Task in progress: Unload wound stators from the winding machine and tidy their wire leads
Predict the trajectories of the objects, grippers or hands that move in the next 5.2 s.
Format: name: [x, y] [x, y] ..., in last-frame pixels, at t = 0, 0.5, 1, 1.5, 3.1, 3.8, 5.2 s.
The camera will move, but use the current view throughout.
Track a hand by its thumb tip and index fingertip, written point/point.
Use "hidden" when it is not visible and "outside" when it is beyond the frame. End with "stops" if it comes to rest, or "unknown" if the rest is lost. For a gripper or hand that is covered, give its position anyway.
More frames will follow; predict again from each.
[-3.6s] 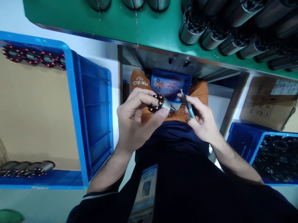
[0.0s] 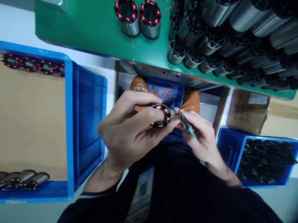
blue-handled wire cutters: [186, 122] [185, 113] [181, 120] [183, 118] hidden [159, 118] [185, 122]
copper-wound stator: [161, 116] [153, 107] [170, 102] [172, 103] [35, 187] [51, 181] [51, 181]
red-wound stator: [128, 17] [128, 17] [128, 17] [128, 17] [128, 17] [128, 17] [165, 115]
left hand: [174, 132]/[167, 119] [165, 118]/[157, 111] [177, 104]/[169, 106] [178, 104]/[169, 106] [32, 182]/[16, 181] [37, 132]/outside [180, 125]/[177, 122]
right hand: [184, 132]/[174, 110] [183, 122]/[175, 103] [178, 121]/[177, 101] [176, 121]/[180, 101] unknown

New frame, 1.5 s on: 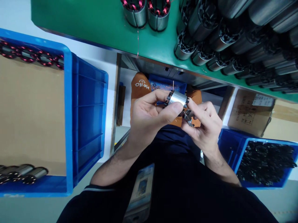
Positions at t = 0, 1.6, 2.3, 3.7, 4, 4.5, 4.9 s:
blue-handled wire cutters: [188, 118] hidden [161, 116] [190, 122] [191, 123] [188, 117] [187, 121]
copper-wound stator: [177, 102] [33, 181] [49, 176] stops
red-wound stator: [135, 11] [135, 11] [135, 11] [170, 115] [170, 116] [171, 104] [176, 106]
left hand: [186, 103]/[175, 105] [29, 177]/[14, 175] [33, 128]/outside [186, 125]/[184, 122] [186, 127]/[179, 123] [178, 108]/[166, 109] [193, 107]/[175, 113]

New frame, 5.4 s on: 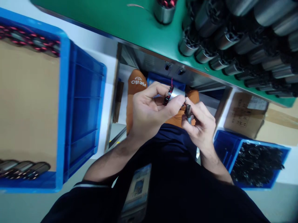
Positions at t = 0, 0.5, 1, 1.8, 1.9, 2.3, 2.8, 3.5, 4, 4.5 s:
blue-handled wire cutters: [188, 113] [172, 106] [178, 109] [169, 115] [176, 116] [200, 125] [201, 123] [202, 110] [198, 113] [199, 113]
red-wound stator: [176, 97] outside outside outside stops
red-wound stator: [165, 9] [165, 9] [165, 9] [169, 1] outside [175, 99] [178, 110] [177, 94] [190, 98] [191, 99]
left hand: [191, 93]/[174, 101] outside outside [179, 15]/[176, 1] [179, 10]/[173, 8] [191, 113]/[190, 111] [190, 120]/[196, 118] [190, 105]/[181, 100] [204, 100]/[189, 101] [203, 100]/[189, 102]
right hand: [182, 117]/[181, 100] [171, 113]/[170, 98] [172, 115]/[176, 100] [175, 120]/[159, 115] [178, 124]/[165, 116] [188, 131]/[189, 109] [190, 131]/[188, 105] [191, 118]/[189, 99] [190, 116]/[193, 97] [190, 114]/[193, 97]

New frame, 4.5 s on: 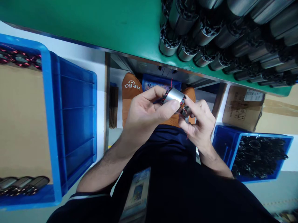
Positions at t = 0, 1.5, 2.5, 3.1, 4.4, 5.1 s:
blue-handled wire cutters: [186, 114] [161, 104] [234, 130] outside stops
red-wound stator: [175, 100] outside hidden hidden hidden outside
left hand: [183, 101]/[172, 103] outside unknown
right hand: [179, 115]/[179, 97] [163, 102]/[154, 98] [229, 132]/[224, 114] [288, 102]/[288, 97] [278, 89]/[266, 82] [277, 88]/[264, 84]

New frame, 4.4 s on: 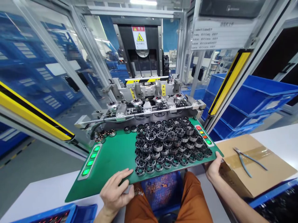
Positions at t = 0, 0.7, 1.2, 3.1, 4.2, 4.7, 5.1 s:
left hand: [131, 182]/[128, 188] [129, 175]/[126, 188] [127, 178]/[130, 180] [127, 183]/[129, 185] stops

